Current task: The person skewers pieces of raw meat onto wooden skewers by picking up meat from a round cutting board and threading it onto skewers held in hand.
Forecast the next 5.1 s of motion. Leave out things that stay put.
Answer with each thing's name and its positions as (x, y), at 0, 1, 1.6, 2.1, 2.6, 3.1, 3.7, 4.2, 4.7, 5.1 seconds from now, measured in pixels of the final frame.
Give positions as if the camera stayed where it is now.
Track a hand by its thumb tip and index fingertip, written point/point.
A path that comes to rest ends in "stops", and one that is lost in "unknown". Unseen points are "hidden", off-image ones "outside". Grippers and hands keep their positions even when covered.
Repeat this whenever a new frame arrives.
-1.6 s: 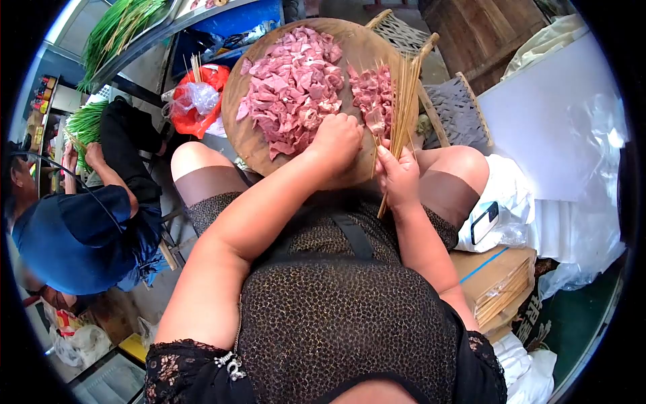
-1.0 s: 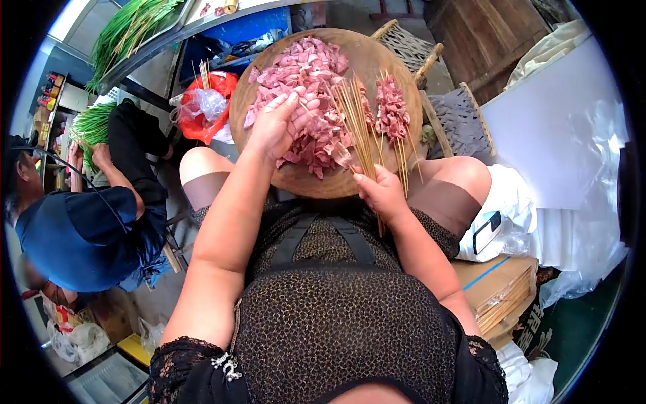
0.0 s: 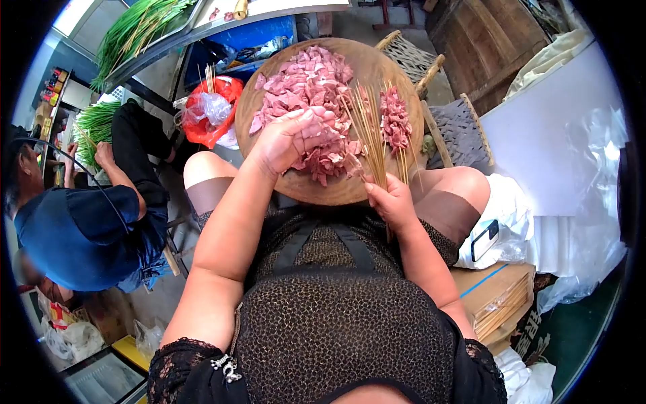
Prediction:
bundle of wooden skewers: (376, 154) (365, 155) (385, 151) (386, 147) (382, 149) (381, 150) (381, 149) (383, 149) (383, 150) (361, 153)
wooden meat skewer: (351, 162) (344, 162) (362, 153) (364, 151) (360, 152) (359, 152) (358, 151) (361, 151) (361, 152) (341, 162)
piece of raw meat: (316, 119) (330, 126) hidden hidden hidden hidden hidden hidden hidden hidden
left hand: (307, 111)/(323, 112) (321, 113)/(329, 113) (323, 93)/(332, 91) (292, 133)/(286, 127) (292, 119)/(292, 115) (293, 109)/(294, 99) (294, 126)/(295, 122) (291, 135)/(300, 126) (303, 120)/(305, 117) (285, 100)/(294, 97)

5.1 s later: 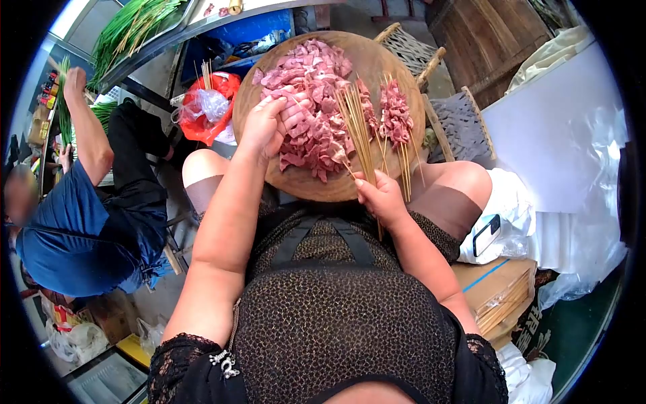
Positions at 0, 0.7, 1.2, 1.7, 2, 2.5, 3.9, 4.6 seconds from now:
bundle of wooden skewers: (361, 149) (363, 151) (366, 146) (369, 147) (370, 146) (370, 149) (389, 147) (416, 136)
wooden meat skewer: (341, 159) (342, 163) (344, 157) (347, 158) (347, 157) (347, 158) (368, 153) (389, 140)
piece of raw meat: (287, 105) (291, 103) (292, 98) (294, 99) (300, 98) (308, 100) hidden hidden
left hand: (282, 96)/(292, 92) (286, 97)/(295, 94) (283, 90)/(294, 85) (285, 90)/(296, 86) (293, 93)/(303, 89) (302, 95)/(314, 90) (367, 140)/(365, 125) (346, 124)/(349, 120)
right hand: (359, 181)/(355, 177) (362, 184)/(358, 180) (362, 180)/(358, 176) (363, 179)/(359, 175) (364, 179)/(360, 174) (364, 180)/(358, 175) (376, 170)/(372, 166) (399, 155)/(399, 145)

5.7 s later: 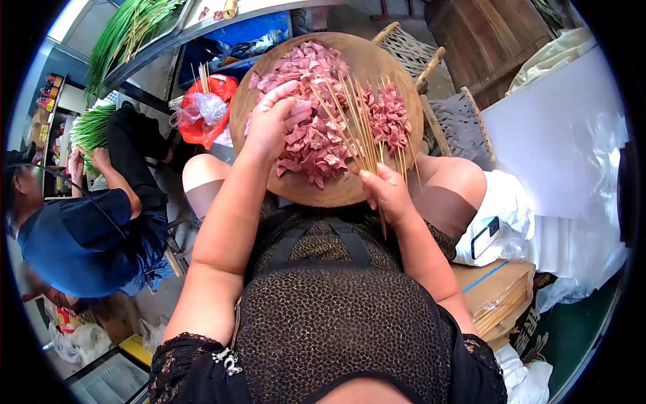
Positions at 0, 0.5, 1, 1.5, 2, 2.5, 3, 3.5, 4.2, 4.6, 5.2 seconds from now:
bundle of wooden skewers: (366, 149) (364, 147) (365, 147) (367, 145) (362, 152) (360, 151) (359, 153) (365, 152) (388, 149) (384, 149) (359, 155)
wooden meat skewer: (338, 131) (327, 136) (328, 144) (332, 142) (333, 148) (329, 144) (330, 147) (339, 158) (361, 141) (358, 139) (332, 155)
piece of raw meat: (300, 105) (291, 97) (293, 100) (306, 102) (314, 111) (310, 107) (317, 116) (337, 162) (369, 154) (364, 153) (344, 169)
left hand: (294, 100)/(296, 87) (291, 99)/(283, 81) (291, 96)/(289, 84) (301, 98)/(298, 86) (308, 108)/(306, 91) (297, 97)/(311, 95) (306, 105)/(316, 107) (321, 121)/(333, 125) (324, 133)/(330, 124) (309, 145)/(309, 140) (293, 112)/(299, 98)
right hand: (363, 172)/(356, 172) (356, 176)/(359, 171) (359, 177)/(360, 171) (359, 178)/(359, 173) (356, 185)/(353, 176) (353, 180)/(350, 173) (352, 183)/(348, 174) (355, 182)/(350, 173) (375, 169)/(373, 163) (372, 172)/(369, 165) (354, 186)/(351, 179)

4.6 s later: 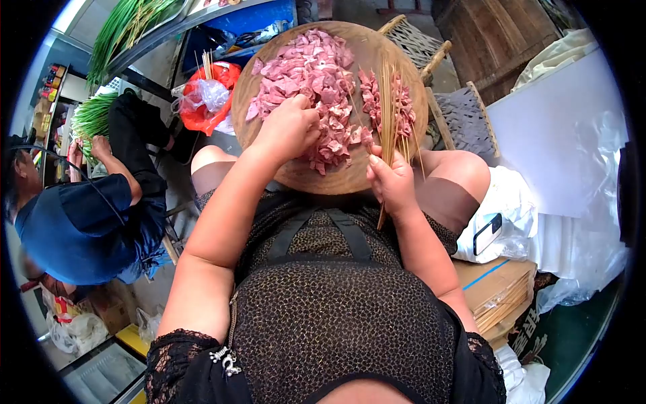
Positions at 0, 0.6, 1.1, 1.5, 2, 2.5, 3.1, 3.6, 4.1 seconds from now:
bundle of wooden skewers: (389, 135) (362, 140) (363, 143) (362, 141) (366, 142) (370, 141) (371, 142) (377, 140) (380, 137)
wooden meat skewer: (361, 124) (335, 139) (333, 142) (332, 138) (335, 139) (337, 136) (339, 135) (352, 133) (353, 130)
piece of raw meat: (367, 138) (346, 154) (348, 158) (347, 157) (350, 157) (353, 156) (353, 155) (360, 149) (361, 147)
left hand: (311, 129)/(312, 124) (296, 94)/(302, 82) (287, 86)/(297, 80) (289, 87)/(298, 80) (295, 91)/(306, 83) (294, 87)/(300, 85) (302, 100)/(309, 99) (296, 104)/(294, 105) (324, 100)/(311, 88)
right hand: (375, 158)/(372, 151) (357, 172)/(354, 164) (358, 173)/(355, 166) (357, 172)/(355, 163) (359, 175)/(355, 166) (362, 172)/(359, 164) (362, 172)/(359, 165) (366, 167)/(363, 160) (369, 163)/(367, 156)

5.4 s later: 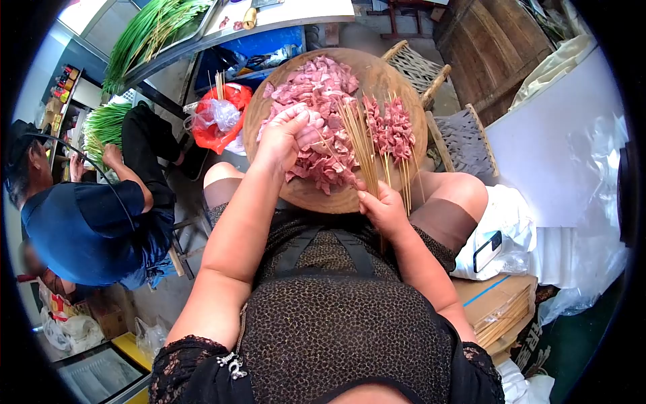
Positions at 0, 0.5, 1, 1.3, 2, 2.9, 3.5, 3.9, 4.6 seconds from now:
bundle of wooden skewers: (365, 166) (371, 165) (372, 166) (374, 164) (377, 161) (367, 164) (361, 166) (363, 167) (366, 163)
wooden meat skewer: (338, 162) (342, 161) (344, 161) (344, 161) (351, 159) (340, 163) (333, 165) (335, 165) (339, 158)
piece of raw meat: (312, 120) (317, 120) (316, 117) (314, 117) (295, 112) (305, 116) (309, 123) (304, 120) (315, 121)
left hand: (305, 113)/(307, 110) (314, 117)/(316, 108) (305, 112)/(314, 108) (304, 112)/(313, 107) (293, 112)/(294, 104) (296, 117)/(304, 106) (300, 116)/(313, 116) (294, 115)/(307, 112) (306, 116)/(315, 110)

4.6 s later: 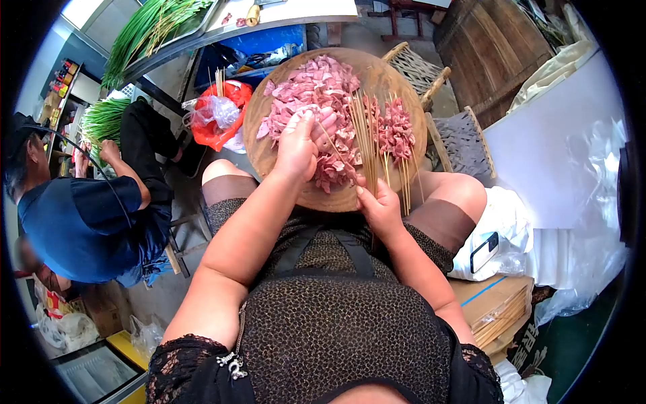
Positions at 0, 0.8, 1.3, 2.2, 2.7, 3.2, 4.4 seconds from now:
bundle of wooden skewers: (367, 162) (370, 163) (376, 160) (385, 159) (382, 159) (378, 159) (371, 162)
wooden meat skewer: (340, 157) (344, 159) (356, 164) (361, 153) (357, 154) (352, 158) (344, 160)
piece of raw meat: (354, 176) (356, 177) (365, 176) (367, 167) (364, 168) (360, 170) (355, 175)
piece of raw meat: (318, 119) (329, 121) (352, 148) hidden hidden hidden hidden
piece of raw meat: hidden hidden hidden (319, 135) (328, 135) (348, 149) hidden
left hand: (309, 113)/(318, 108) (318, 107)/(331, 106) (347, 134)/(356, 141) (320, 131)/(312, 135) (325, 129)/(328, 121) (352, 155)/(349, 143) (312, 117)/(304, 112)
right hand: (360, 189)/(357, 181) (363, 194)/(359, 185) (366, 187)/(363, 179) (373, 181)/(371, 175) (371, 182)/(367, 176) (368, 183)/(365, 177) (365, 189)/(360, 182)

